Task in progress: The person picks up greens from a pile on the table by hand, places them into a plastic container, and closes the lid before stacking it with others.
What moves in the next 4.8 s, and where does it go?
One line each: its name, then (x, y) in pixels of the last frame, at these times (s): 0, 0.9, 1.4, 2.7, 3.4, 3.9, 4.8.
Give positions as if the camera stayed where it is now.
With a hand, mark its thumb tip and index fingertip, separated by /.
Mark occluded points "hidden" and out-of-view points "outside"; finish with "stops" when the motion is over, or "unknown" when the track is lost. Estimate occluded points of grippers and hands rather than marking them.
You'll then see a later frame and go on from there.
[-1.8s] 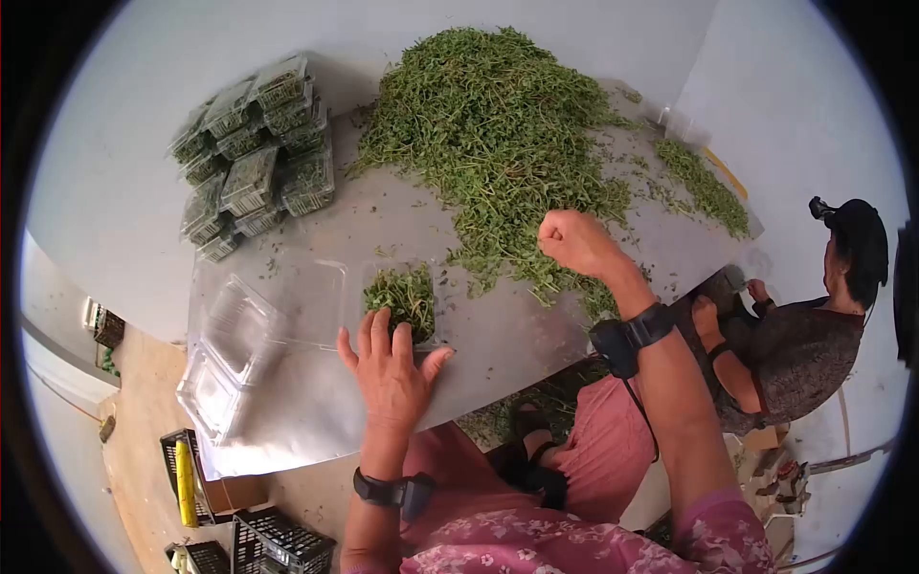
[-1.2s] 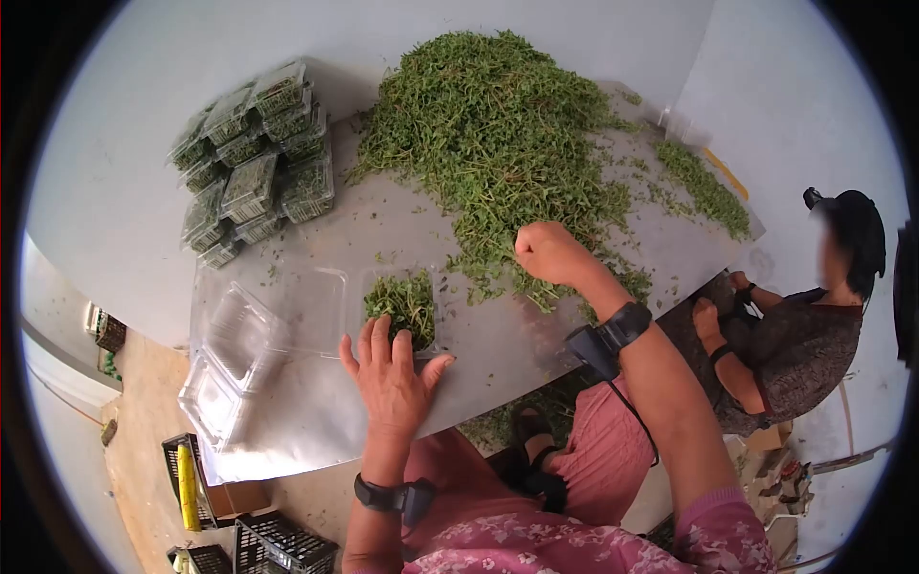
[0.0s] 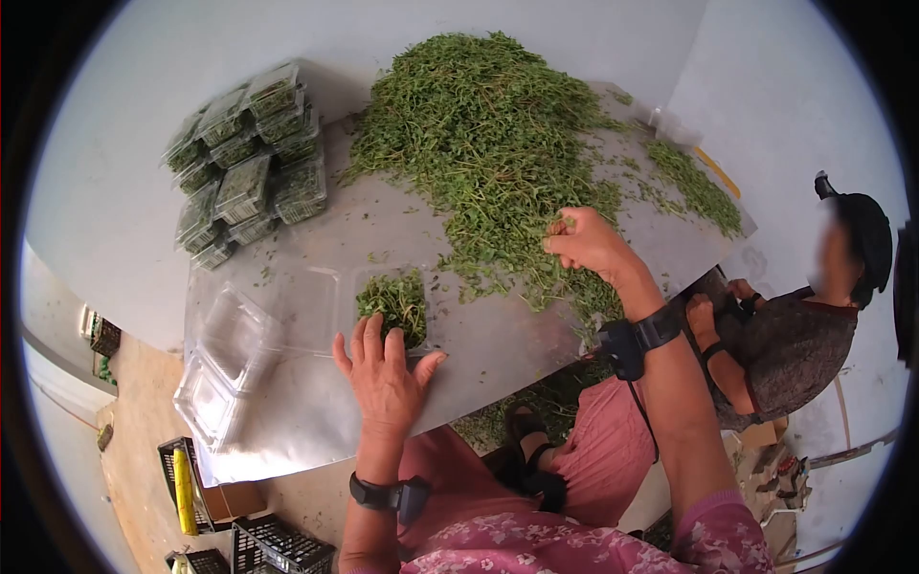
small bunch of green sprigs: (556, 227) (544, 281) (537, 263) (393, 290) hidden hidden hidden
left hand: (441, 354)/(398, 334) (444, 355)/(399, 334) (441, 355)/(399, 333) (426, 349)/(383, 322) (443, 358)/(410, 329) stops
right hand: (546, 242)/(549, 237) (550, 294)/(561, 285) (530, 274)/(541, 276) (410, 310)/(406, 313) (456, 299)/(448, 298) (505, 297)/(494, 298) (508, 234)/(527, 224)

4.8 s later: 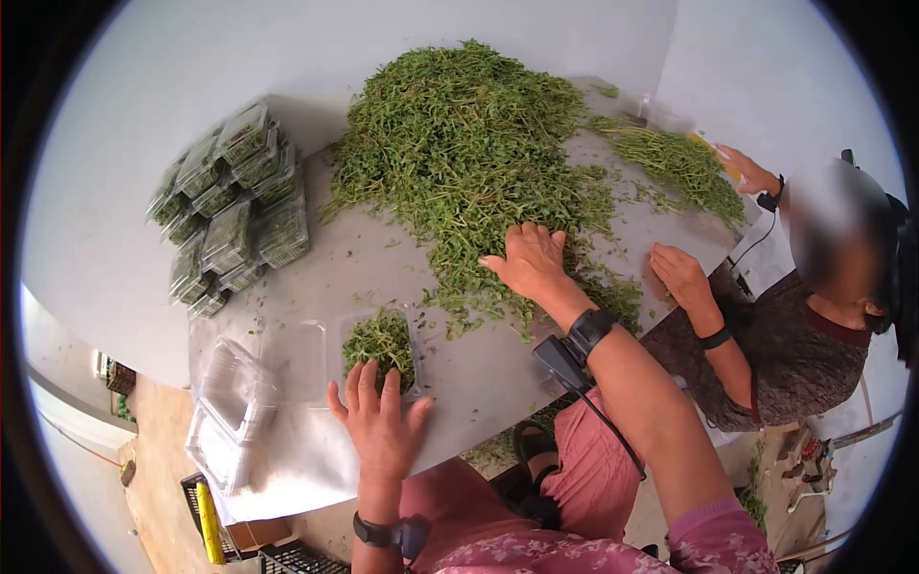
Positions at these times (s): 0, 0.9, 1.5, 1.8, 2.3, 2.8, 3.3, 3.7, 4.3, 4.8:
small bunch of green sprigs: hidden (555, 256) (538, 276) (526, 274) (505, 301) (535, 288) (549, 326) (541, 306) (568, 292) (517, 289)
right hand: (493, 260)/(513, 246) (550, 259)/(577, 264) (537, 286)/(544, 276) (525, 278)/(536, 277) (515, 310)/(521, 305) (544, 291)/(542, 292) (553, 334)/(557, 325) (541, 315)/(547, 305) (563, 298)/(567, 294) (523, 314)/(526, 296)

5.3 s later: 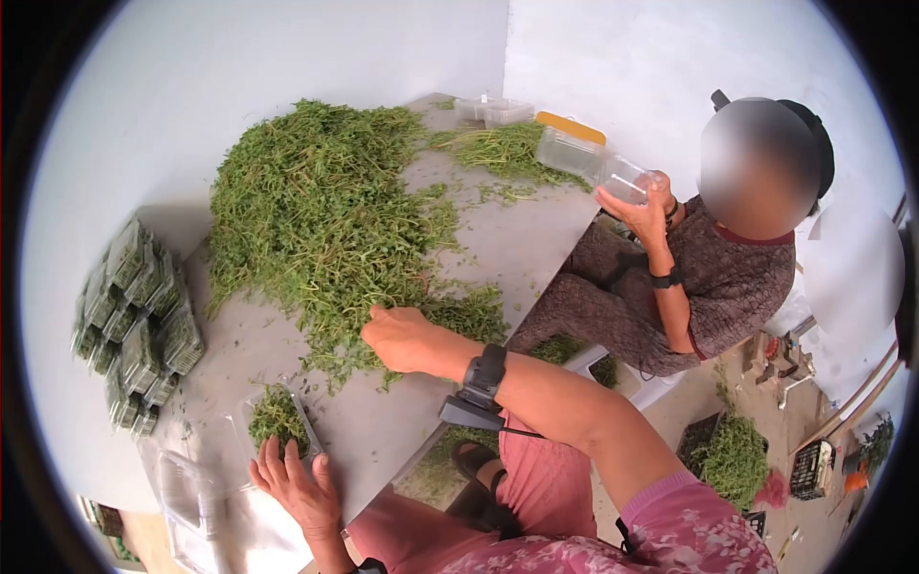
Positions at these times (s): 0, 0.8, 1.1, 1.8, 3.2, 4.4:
small bunch of green sprigs: (366, 336) (359, 329) (364, 328) (391, 321) (381, 344) (356, 323)
right hand: (392, 347)/(387, 345) (383, 338)/(383, 341) (387, 343)/(388, 344) (389, 323)/(402, 320) (389, 360)/(377, 337) (356, 331)/(361, 325)

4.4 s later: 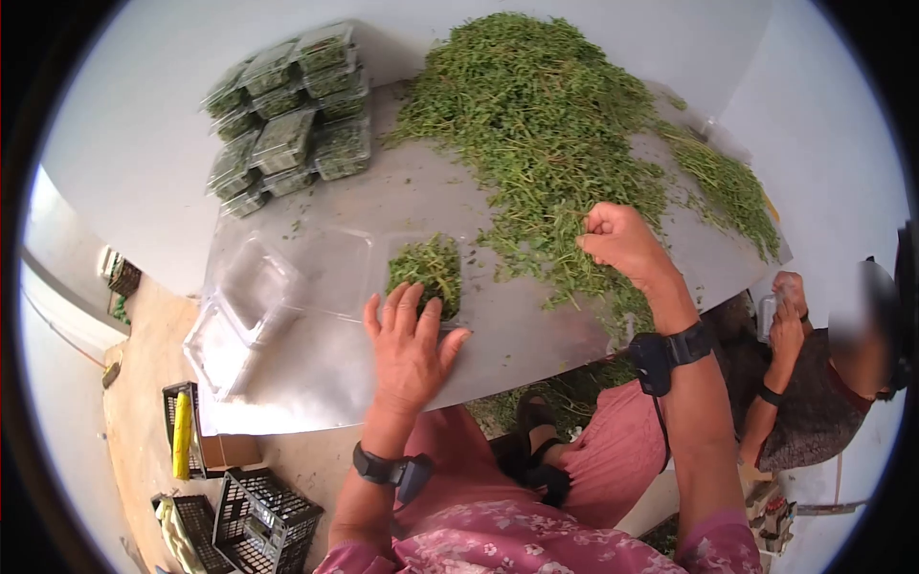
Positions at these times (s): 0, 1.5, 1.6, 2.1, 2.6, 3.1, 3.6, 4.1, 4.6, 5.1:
small bunch of green sprigs: hidden hidden hidden hidden (585, 250) (571, 266) (600, 213) (582, 229) (591, 237) (596, 223)
left hand: (463, 331)/(436, 300) (475, 321)/(431, 268) (477, 322)/(431, 268) (473, 323)/(426, 268) (481, 321)/(441, 270) (487, 324)/(444, 279) (482, 316)/(447, 286) (477, 311)/(445, 290) stops
right hand: (580, 241)/(586, 238) (509, 282)/(505, 283) (512, 280)/(506, 278) (464, 245)/(465, 248) (584, 253)/(596, 260) (567, 272)/(576, 257) (597, 214)/(602, 224) (581, 231)/(610, 245) (591, 239)/(602, 240) (592, 225)/(593, 227)

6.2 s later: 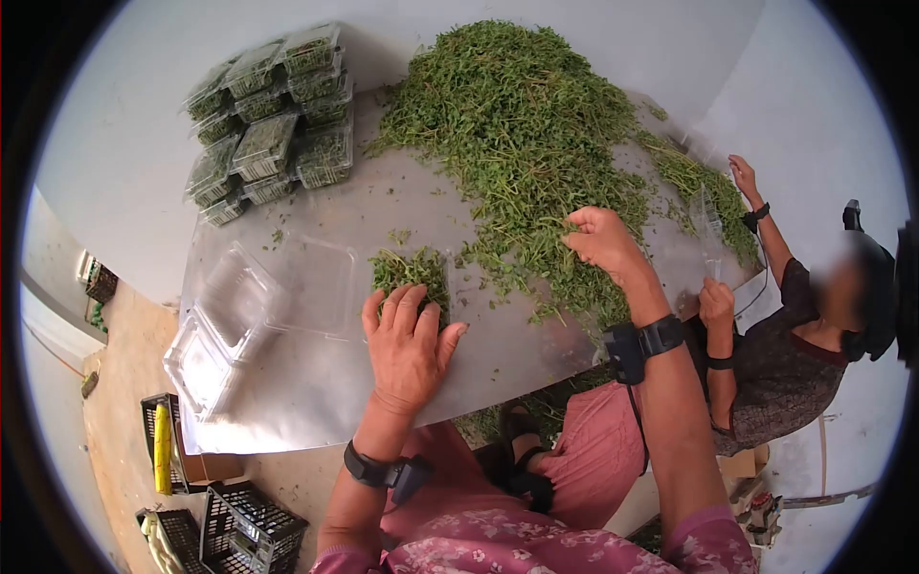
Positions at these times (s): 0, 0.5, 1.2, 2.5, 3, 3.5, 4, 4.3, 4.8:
small bunch of green sprigs: (567, 230) (563, 251) (577, 235) (434, 257) hidden hidden hidden hidden hidden
small bunch of green sprigs: hidden hidden hidden hidden hidden hidden (590, 260) (581, 270) (564, 259)
right hand: (564, 232)/(567, 230) (561, 255)/(581, 253) (570, 241)/(578, 233) (458, 264)/(441, 246) (502, 224)/(494, 217) (592, 225)/(590, 231) (592, 264)/(588, 260) (586, 274)/(582, 267) (568, 263)/(582, 261)

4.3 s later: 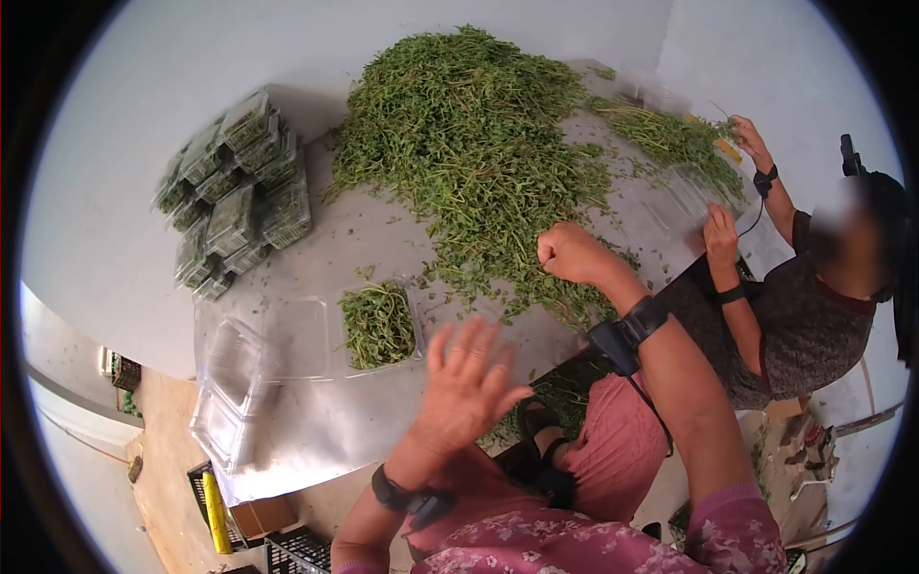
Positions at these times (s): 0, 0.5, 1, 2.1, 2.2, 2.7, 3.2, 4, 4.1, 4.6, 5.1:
small bunch of green sprigs: (544, 258) (521, 253) (543, 235) (569, 233) (565, 233) (557, 257) (593, 244) (582, 238) (578, 241) (574, 237) (569, 257)
left hand: (522, 390)/(503, 348) (541, 389)/(524, 356) (538, 388)/(521, 358) (484, 416)/(469, 389) (467, 421)/(449, 397) (462, 417)/(440, 398) unknown
right hand: (550, 261)/(545, 255) (526, 255)/(540, 250) (547, 241)/(549, 240) (573, 243)/(578, 241) (572, 247)/(573, 244) (561, 267)/(559, 256) (589, 256)/(590, 242) (582, 252)/(584, 246) (579, 256)/(580, 247) (580, 251)/(570, 239) (578, 262)/(569, 255)

